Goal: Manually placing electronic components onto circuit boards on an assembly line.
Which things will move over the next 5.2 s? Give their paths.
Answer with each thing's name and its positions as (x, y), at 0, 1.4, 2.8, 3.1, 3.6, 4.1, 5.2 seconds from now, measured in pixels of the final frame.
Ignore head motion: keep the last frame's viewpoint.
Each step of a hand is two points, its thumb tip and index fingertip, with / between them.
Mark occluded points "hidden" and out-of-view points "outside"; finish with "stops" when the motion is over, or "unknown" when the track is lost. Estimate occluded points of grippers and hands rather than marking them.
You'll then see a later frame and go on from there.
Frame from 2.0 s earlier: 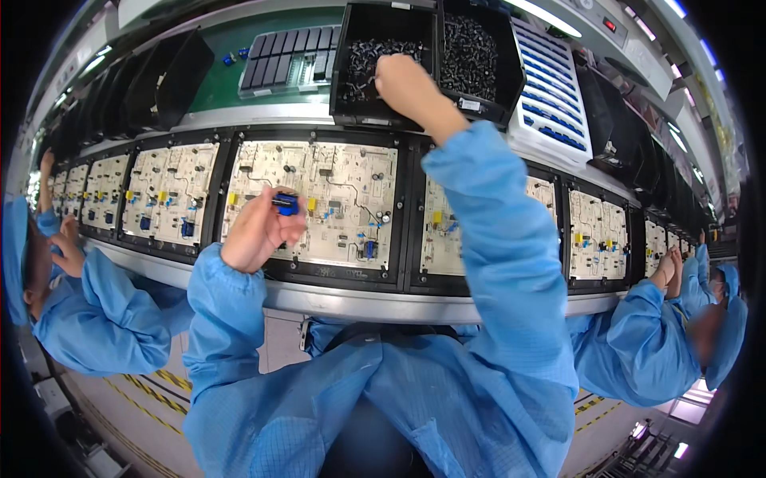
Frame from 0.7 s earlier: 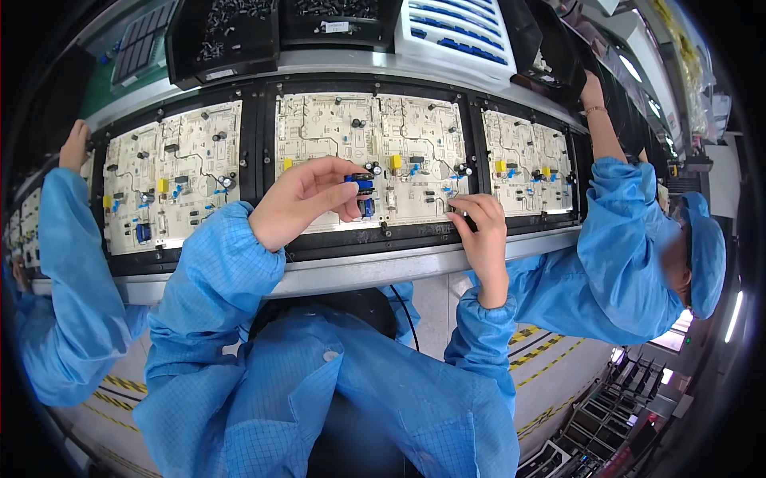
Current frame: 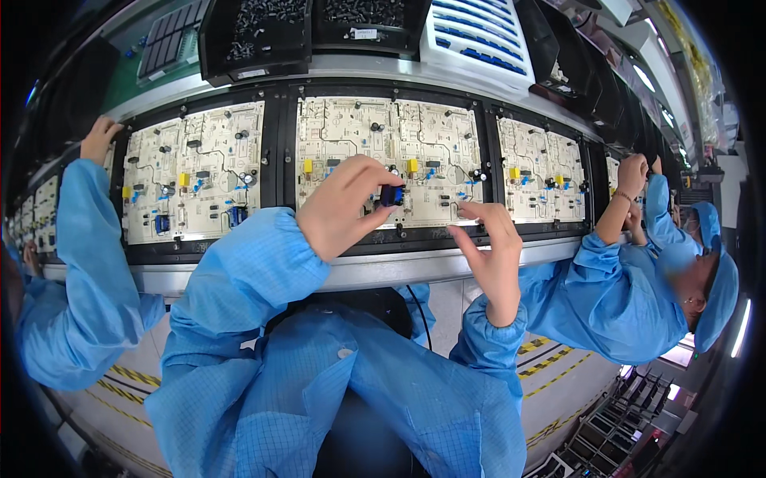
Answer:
blue transformer: (391, 195) (372, 210) stops
blue transformer: hidden (541, 245) (475, 206) (472, 208) hidden hidden (465, 211)
black rectangular component: hidden hidden hidden (221, 89) (311, 123) (311, 121) (295, 124)
left hand: (385, 211)/(397, 182) (142, 41)/(140, 35) (221, 37)/(219, 20) (269, 93)/(271, 75) (314, 123)/(312, 116) (317, 125)/(314, 117) (245, 25)/(238, 20)
right hand: (458, 228)/(467, 208) (527, 247)/(546, 229) (482, 219)/(485, 197) (480, 219)/(480, 197) outside (400, 10)/(409, 7) (457, 119)/(457, 115)

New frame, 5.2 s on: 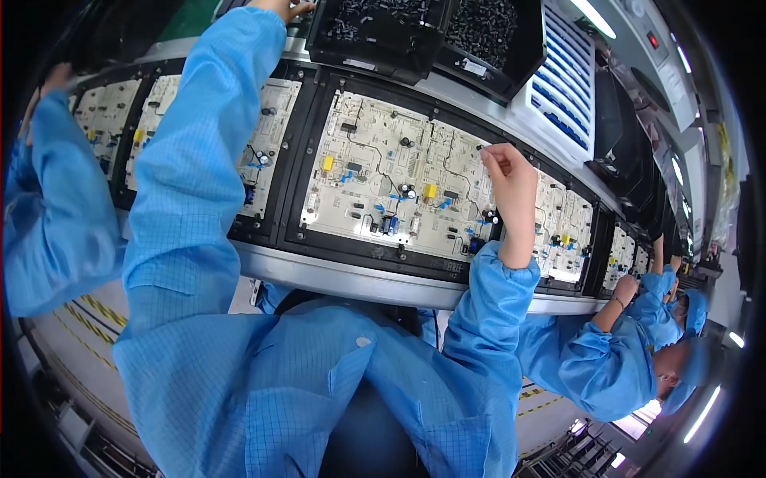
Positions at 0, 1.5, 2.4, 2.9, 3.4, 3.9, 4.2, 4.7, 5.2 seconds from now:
blue transformer: outside outside outside outside outside outside (140, 21) (241, 85) (243, 121)
blue transformer: hidden hidden hidden hidden hidden hidden (609, 92) (586, 246) (589, 279)
small black capacitor: (480, 148) (485, 169) stops
left hand: (306, 6)/outside (431, 152)/(432, 143) (442, 148)/(450, 132) (234, 2)/outside outside outside (131, 24)/(154, 1) (244, 95)/(237, 69) (242, 133)/(245, 97)
right hand: (486, 156)/(487, 151) (529, 109)/(536, 97) (541, 74)/(549, 70) (552, 90)/(554, 81) (553, 88)/(553, 81) (564, 82)/(558, 75) (611, 92)/(601, 81) (596, 243)/(591, 234) (595, 285)/(596, 278)

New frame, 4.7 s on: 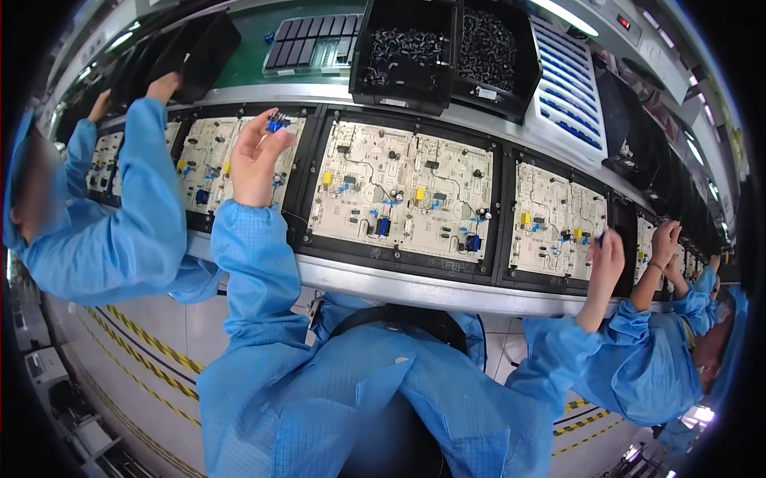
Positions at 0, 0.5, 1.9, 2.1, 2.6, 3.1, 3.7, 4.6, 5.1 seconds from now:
blue transformer: (276, 123) (280, 148) (535, 264) (532, 265) (529, 267) (546, 264) (560, 260) stops
blue transformer: (601, 240) (610, 275) (601, 289) (601, 289) (598, 281) (578, 284) (596, 293) (577, 265) (575, 263)
left hand: (280, 131)/(273, 111) (279, 157)/(280, 132) (528, 283)/(536, 253) (526, 282)/(533, 255) (517, 282)/(529, 258) (535, 271)/(548, 259) (551, 254)/(571, 253) (516, 228)/(529, 226) (521, 228)/(533, 227)
right hand: (609, 235)/(605, 228) (616, 280)/(618, 273) (613, 283)/(609, 273) (614, 282)/(608, 271) (606, 277)/(608, 271) (572, 289)/(581, 277) (596, 290)/(601, 286) (563, 273)/(565, 256) (563, 271)/(566, 253)

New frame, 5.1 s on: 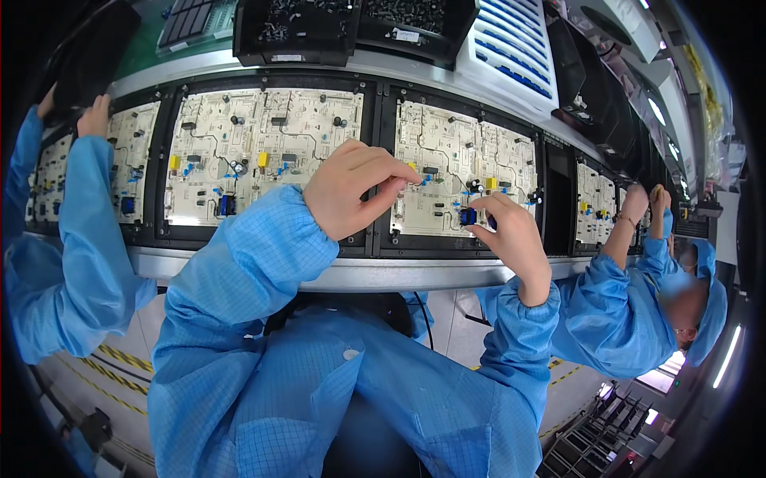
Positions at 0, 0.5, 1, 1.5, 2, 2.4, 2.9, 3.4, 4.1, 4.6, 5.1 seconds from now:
blue transformer: (492, 220) (493, 220) (495, 217) (487, 226) (516, 251) (521, 275) (514, 274) (522, 268) (532, 233) (531, 233) (516, 250)
black rectangular component: hidden hidden hidden hidden hidden hidden hidden outside (404, 124) stops
left hand: (396, 184)/(411, 181) (397, 175)/(412, 171) (399, 166)/(415, 162) (252, 44)/(255, 20) outside outside outside outside (401, 124)/(402, 116) (397, 124)/(397, 115) (395, 127)/(394, 115)
right hand: (476, 230)/(479, 208) (477, 229)/(478, 209) (476, 226)/(476, 204) (471, 233)/(474, 210) (503, 253)/(516, 229) (513, 277)/(527, 259) (505, 275)/(518, 261) (515, 267)/(529, 252) (522, 230)/(535, 223) (520, 234)/(538, 223) (506, 252)/(526, 236)

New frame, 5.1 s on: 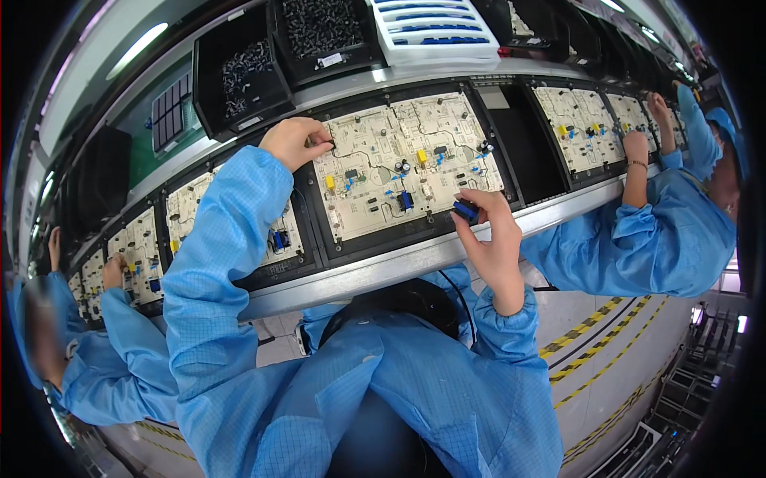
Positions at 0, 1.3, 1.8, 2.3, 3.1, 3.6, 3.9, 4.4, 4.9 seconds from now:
blue transformer: (466, 210) (475, 225) (478, 217) (504, 186) (492, 176) (488, 176) (484, 178) hidden hidden
small black capacitor: hidden hidden hidden hidden (271, 123) (303, 134) (359, 191) (385, 212) (392, 214)
left hand: (327, 149)/(323, 139) (291, 82)/(285, 76) (295, 79)/(293, 66) (296, 71)/(290, 67) (272, 129)/(278, 115) (302, 144)/(301, 132) (359, 201)/(356, 186) (386, 223)/(384, 209) (392, 222)/(389, 210)
right hand: (460, 216)/(466, 193) (470, 236)/(484, 198) (474, 235)/(481, 193) (507, 192)/(505, 177) (504, 184)/(500, 167) (500, 184)/(497, 167) (496, 179)/(492, 156) (348, 33)/(347, 25) (357, 32)/(357, 27)

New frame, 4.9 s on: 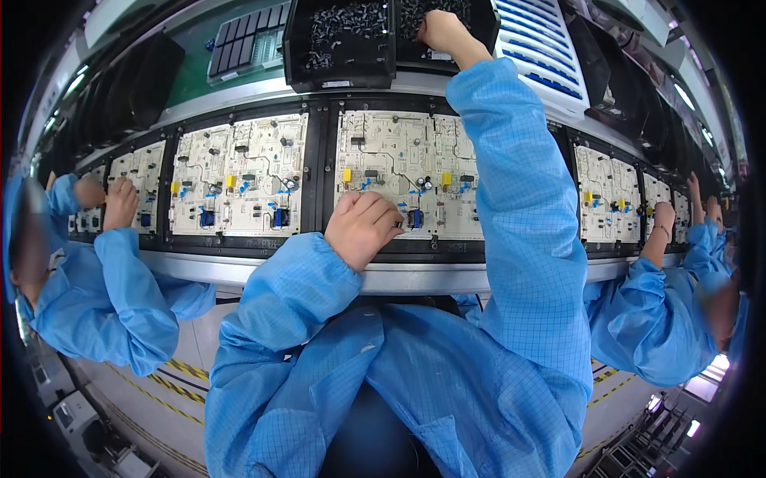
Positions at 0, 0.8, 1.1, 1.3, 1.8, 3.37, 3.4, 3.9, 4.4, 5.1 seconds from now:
left hand: (396, 233)/(397, 220) (393, 232)/(396, 220) (392, 233)/(396, 216) (376, 173)/(373, 153) (364, 59)/(362, 50) (339, 118)/(342, 119) (362, 142)/(365, 142) (529, 405)/(554, 381) (514, 463)/(548, 445) (458, 256)/(475, 250)
right hand: (422, 34)/(424, 30) (424, 26)/(426, 25) (398, 131)/(403, 125) (402, 133)/(406, 126) (411, 131)/(407, 118) (468, 45)/(470, 38) (470, 42)/(471, 36) (467, 22)/(466, 20) (467, 20)/(474, 19) (495, 136)/(492, 128)

